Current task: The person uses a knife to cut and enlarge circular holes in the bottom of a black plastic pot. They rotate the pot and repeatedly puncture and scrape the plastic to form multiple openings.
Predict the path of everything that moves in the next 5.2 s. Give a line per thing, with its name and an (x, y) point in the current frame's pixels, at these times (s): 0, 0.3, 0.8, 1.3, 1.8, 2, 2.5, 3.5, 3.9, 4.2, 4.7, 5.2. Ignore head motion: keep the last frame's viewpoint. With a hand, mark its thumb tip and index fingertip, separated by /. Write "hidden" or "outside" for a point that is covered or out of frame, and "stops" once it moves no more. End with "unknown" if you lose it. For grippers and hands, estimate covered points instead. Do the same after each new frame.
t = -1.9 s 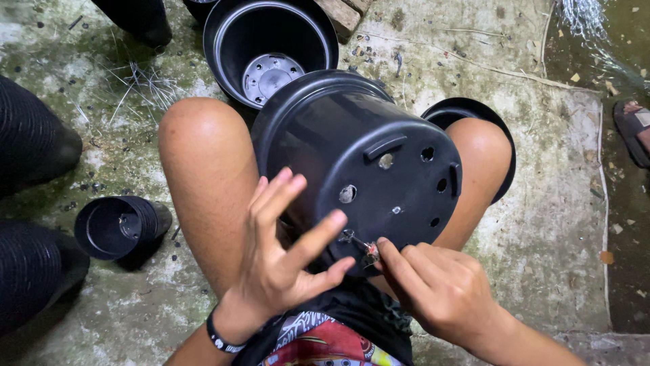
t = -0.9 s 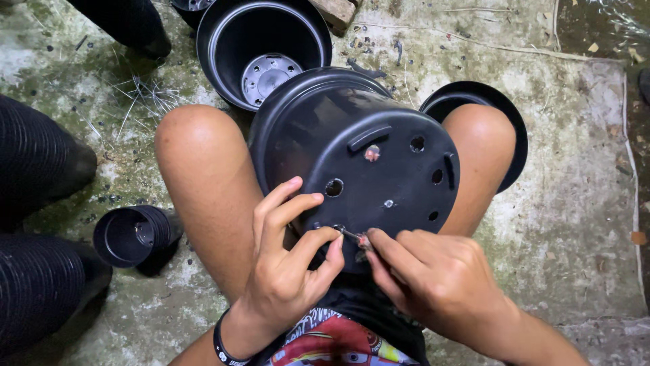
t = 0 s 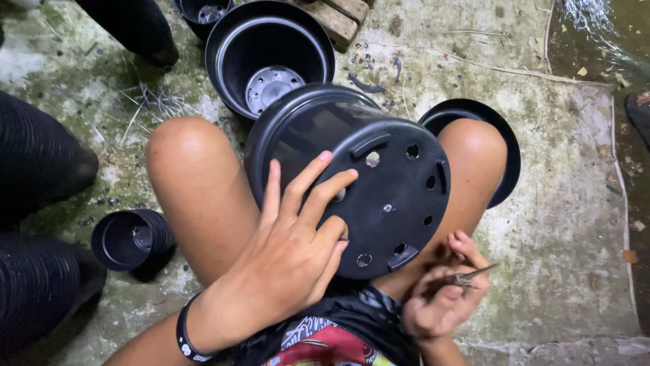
black plastic pot with drainage holes: (352, 180) (366, 171) (361, 160) (347, 150) (345, 149) (344, 149) (344, 150) (339, 152) (339, 152) (343, 157) (342, 154) (349, 153)
small wooden-handled knife: (459, 280) (467, 229) (461, 167) (400, 241) (381, 238) (386, 235) (359, 229) (397, 246) (410, 231) (432, 239) (426, 234) (427, 231)
left hand: (343, 248)/(334, 240) (345, 226)/(340, 220) (338, 225)/(334, 217) (329, 214)/(322, 204) (329, 212)/(323, 207) (330, 213)/(322, 208) (328, 214)/(323, 209) (221, 195)/(212, 182) (250, 238)/(275, 207) (313, 223)/(323, 214) (324, 222)/(318, 205) (322, 212)/(332, 192)
right hand: (462, 279)/(455, 257) (469, 234)/(457, 206) (464, 180)/(447, 163) (398, 251)/(401, 230) (392, 250)/(388, 233) (393, 246)/(391, 231) (367, 240)/(370, 230) (406, 256)/(406, 238) (417, 242)/(421, 212) (428, 251)/(435, 223) (419, 245)/(429, 224) (419, 238)/(426, 216)

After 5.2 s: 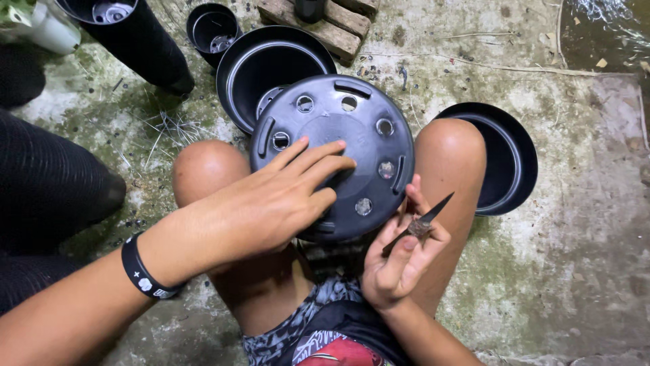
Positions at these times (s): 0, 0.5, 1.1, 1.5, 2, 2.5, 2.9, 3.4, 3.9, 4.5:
black plastic pot with drainage holes: (333, 159) (327, 166) (321, 155) (317, 153) (313, 151) (310, 154) (313, 153) (317, 152) stops
small wooden-handled knife: (418, 229) (436, 161) (423, 237) (394, 226) (368, 222) (402, 226) (386, 231) (380, 230) (370, 225) (364, 227)
left hand: (312, 216)/(321, 197) (341, 224)/(346, 203) (340, 211)/(337, 197) (341, 207)/(335, 194) (341, 205)/(336, 192) (334, 209)/(334, 193) (341, 209)/(335, 196) (342, 207)/(336, 197) (343, 207)/(338, 196) (344, 211)/(346, 194)
right hand: (410, 237)/(417, 214) (432, 172)/(437, 155) (429, 251)/(434, 227) (403, 234)/(408, 216) (377, 228)/(379, 212) (411, 230)/(413, 211) (397, 236)/(399, 220) (389, 236)/(391, 222) (376, 230)/(377, 216) (367, 228)/(366, 214)

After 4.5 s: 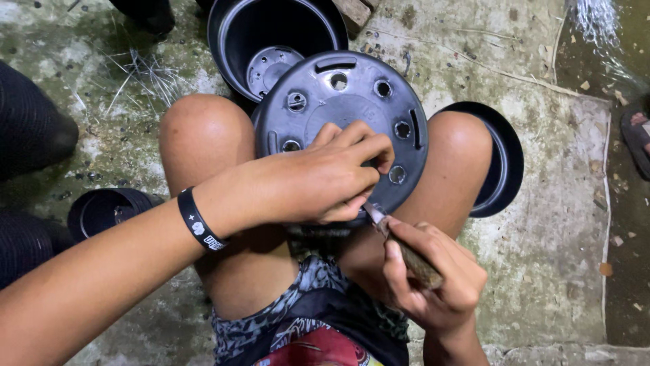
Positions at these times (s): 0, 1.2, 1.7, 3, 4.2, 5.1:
small wooden-handled knife: (388, 228) (382, 222) (372, 222) (367, 223) (362, 221) (389, 235)
left hand: (361, 206)/(366, 187) (153, 132)/(138, 131) (161, 157)/(140, 150) (307, 234)/(292, 140) (307, 230)/(289, 140) (321, 220)/(309, 152)
right hand: (389, 229)/(393, 215) (387, 229)/(389, 217) (376, 226)/(380, 212) (370, 230)/(376, 218) (363, 229)/(370, 215) (403, 243)/(408, 231)

